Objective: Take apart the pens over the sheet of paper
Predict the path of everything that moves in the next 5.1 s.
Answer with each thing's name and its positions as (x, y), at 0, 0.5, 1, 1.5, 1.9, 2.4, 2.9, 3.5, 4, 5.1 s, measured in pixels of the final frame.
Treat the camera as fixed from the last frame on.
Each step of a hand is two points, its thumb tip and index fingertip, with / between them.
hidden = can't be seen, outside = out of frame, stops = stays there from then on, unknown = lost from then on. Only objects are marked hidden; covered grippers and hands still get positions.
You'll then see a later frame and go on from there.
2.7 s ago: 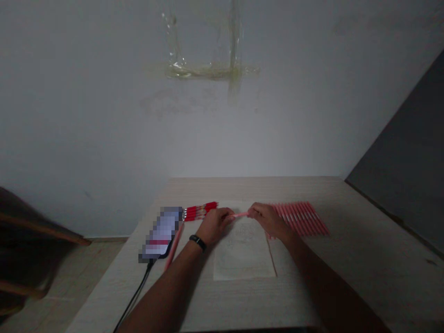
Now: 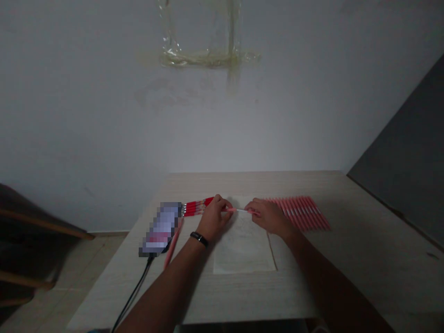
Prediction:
pink pen barrel: (230, 210) (230, 211) (229, 224) (231, 223) hidden hidden hidden (229, 226) stops
pink pen tip section: (253, 212) (253, 208) (253, 210) (249, 215) (247, 213) (249, 209) (256, 200) (252, 211) (251, 215) (251, 215)
left hand: (233, 211)/(232, 210) (234, 210)/(232, 209) (233, 214)/(232, 208) (236, 218)/(237, 220) (239, 220)/(242, 220) (237, 219)/(239, 221) (236, 217)/(237, 220) (235, 215)/(236, 216) (233, 215)/(235, 215) (233, 215)/(232, 215)
right hand: (256, 215)/(245, 213) (257, 213)/(248, 208) (255, 213)/(247, 209) (251, 217)/(242, 217) (248, 215)/(243, 216) (253, 209)/(247, 210) (261, 201)/(254, 200) (252, 214)/(248, 212) (254, 210)/(250, 206) (258, 220)/(258, 220)

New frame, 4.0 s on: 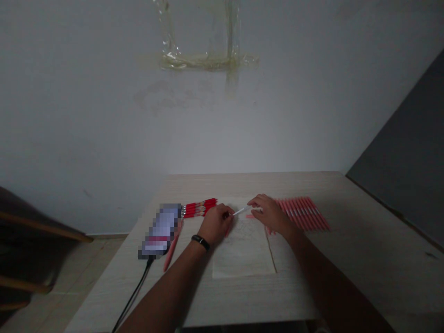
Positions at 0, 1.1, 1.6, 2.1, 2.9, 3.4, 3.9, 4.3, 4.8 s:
pink pen barrel: (229, 229) (229, 230) (229, 230) hidden hidden hidden (232, 219) (235, 215) (237, 212)
white pen refill: (240, 211) (239, 209) (241, 209) (242, 213) (243, 209) (243, 218) (245, 230) stops
left hand: (232, 217)/(234, 217) (232, 217)/(232, 217) (233, 218)/(235, 217) (241, 223)/(241, 221) (240, 220)/(239, 223) (239, 218)/(238, 220) (234, 220)/(232, 216) (235, 220)/(235, 215) (240, 213)/(237, 211)
right hand: (254, 211)/(249, 208) (257, 221)/(258, 222) (254, 213)/(255, 216) (244, 211)/(245, 214) (248, 205)/(249, 206) (248, 220)/(248, 219) (256, 229)/(254, 229) (253, 213)/(253, 215) (245, 212)/(247, 209)

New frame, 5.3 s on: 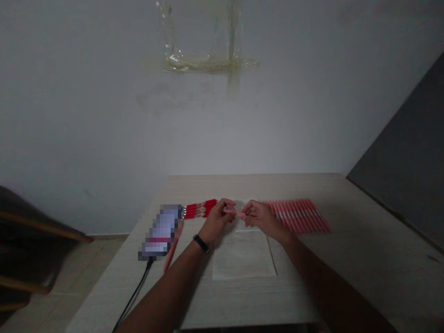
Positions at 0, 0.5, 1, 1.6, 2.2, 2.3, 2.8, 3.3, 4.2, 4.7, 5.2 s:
pink pen barrel: (234, 212) (233, 210) (237, 215) (233, 209) (237, 214) (237, 215) (233, 211) (234, 212) (237, 220) stops
left hand: (238, 213)/(235, 208) (237, 211)/(233, 209) (238, 219)/(236, 212) (236, 214)/(234, 208) (237, 213)/(236, 208) (237, 213)/(235, 208) (236, 208)/(232, 204) (235, 207)/(230, 205) (237, 219)/(235, 214) (235, 220)/(234, 221) (228, 206)/(226, 213)
right hand: (242, 218)/(245, 214) (241, 222)/(242, 217) (245, 213)/(247, 214) (245, 222)/(242, 219) (244, 213)/(243, 211) (243, 213)/(242, 212) (238, 221)/(240, 218) (241, 218)/(244, 219) (246, 219)/(246, 216) (247, 217)/(247, 215) (258, 205)/(256, 203)

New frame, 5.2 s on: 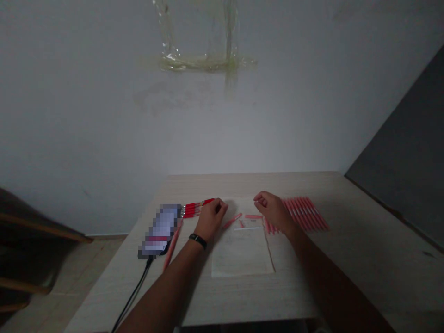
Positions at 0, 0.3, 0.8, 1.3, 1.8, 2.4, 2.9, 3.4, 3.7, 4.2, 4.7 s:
left hand: (227, 205)/(225, 212) (226, 202)/(225, 211) (227, 207)/(227, 207) (231, 210)/(231, 208) (231, 211)/(231, 209) (232, 211)/(232, 211) (233, 212)/(232, 210) (232, 212)/(232, 211) (236, 214)/(235, 217) stops
right hand: (257, 203)/(255, 202) (258, 202)/(256, 202) (259, 202)/(257, 202) (258, 203)/(256, 202) (255, 206)/(254, 206) (243, 225)/(242, 220) (242, 228)/(241, 222) (243, 227)/(244, 222) (243, 217)/(242, 216) (240, 223)/(241, 219) (241, 228)/(243, 225)

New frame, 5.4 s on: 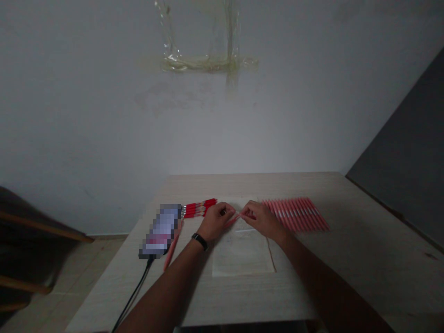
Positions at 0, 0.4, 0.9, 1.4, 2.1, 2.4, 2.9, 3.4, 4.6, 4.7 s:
left hand: (236, 211)/(234, 214) (235, 211)/(233, 214) (234, 213)/(234, 215) (234, 214)/(234, 216) (236, 214)/(234, 216) (239, 217)/(237, 219) (234, 218)/(234, 216) (233, 222)/(236, 214) (236, 214)/(234, 213) (235, 216)/(234, 215)
right hand: (242, 216)/(243, 217) (242, 216)/(243, 217) (242, 216)/(242, 216) (243, 215)/(243, 216) (241, 216)/(244, 217) (240, 219)/(241, 218) (245, 213)/(244, 212) (246, 212)/(246, 211) (251, 209)/(246, 205) (250, 210)/(246, 207)

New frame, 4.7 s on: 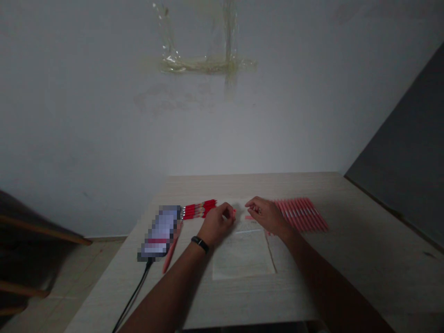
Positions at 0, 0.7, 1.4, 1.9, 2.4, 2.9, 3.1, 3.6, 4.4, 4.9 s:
pink pen tip section: (250, 218) (250, 218) (250, 218) (250, 218) (250, 218) (250, 218) (250, 218) (251, 217) (258, 206) (254, 209)
white pen refill: (246, 232) (244, 232) (241, 219) (239, 211) stops
right hand: (250, 210)/(246, 207) (253, 232)/(252, 230) (247, 218)/(246, 217) (254, 222)/(257, 225) (258, 211)/(257, 212) (256, 211)/(255, 212) (254, 213)/(253, 215) (252, 218)/(253, 216) (259, 207)/(258, 208) (256, 210)/(254, 211)

